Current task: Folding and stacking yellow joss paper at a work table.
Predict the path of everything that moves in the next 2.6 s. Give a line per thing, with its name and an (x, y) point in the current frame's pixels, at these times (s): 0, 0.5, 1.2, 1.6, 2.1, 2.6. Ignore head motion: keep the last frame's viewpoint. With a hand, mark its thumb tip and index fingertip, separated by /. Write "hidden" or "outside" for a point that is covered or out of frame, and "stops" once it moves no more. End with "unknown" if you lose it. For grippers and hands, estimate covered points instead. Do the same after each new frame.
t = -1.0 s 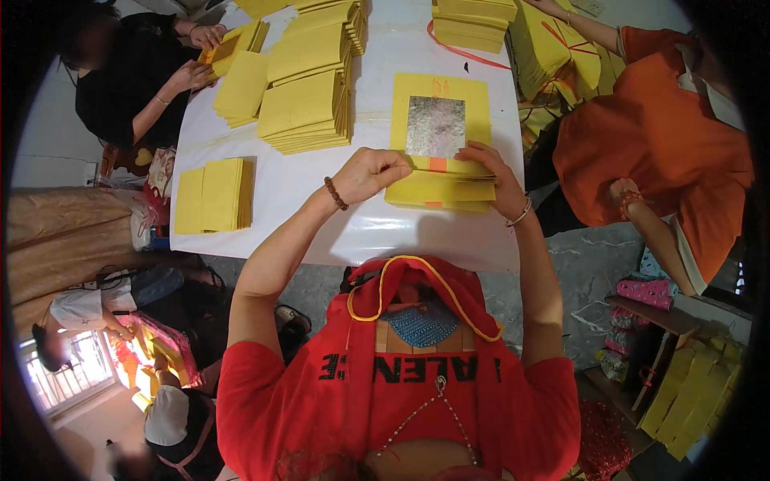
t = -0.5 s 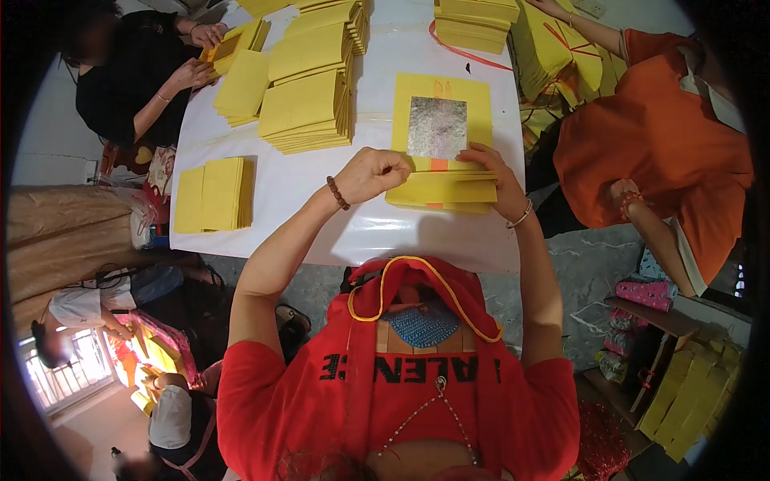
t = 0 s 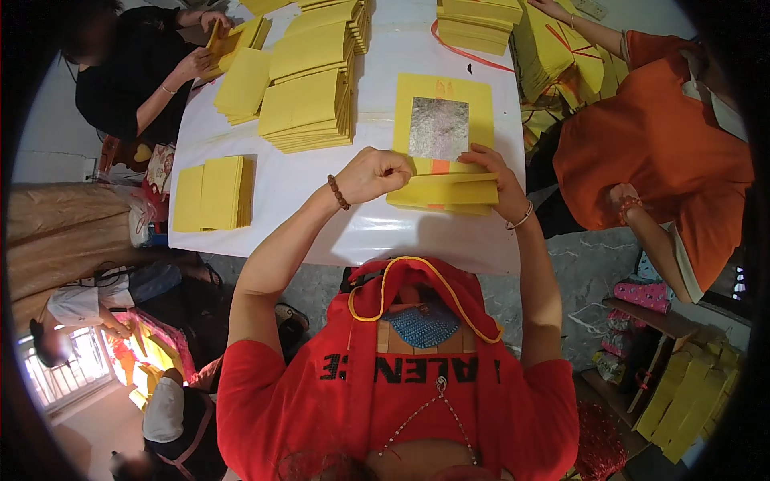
bunch of yellow joss paper sheets with silver foil: (444, 141) (444, 135) (444, 164) (452, 151) (448, 155) (446, 155)
left hand: (402, 177)/(402, 179) (407, 179)/(421, 147) (401, 183)/(406, 170) (411, 157)/(409, 150) (401, 169)/(395, 150) (409, 167)/(406, 148)
right hand: (466, 191)/(463, 159) (474, 188)/(467, 169) (481, 203)/(475, 187) (478, 175)/(486, 147) (479, 172)/(479, 152) (478, 168)/(480, 150)

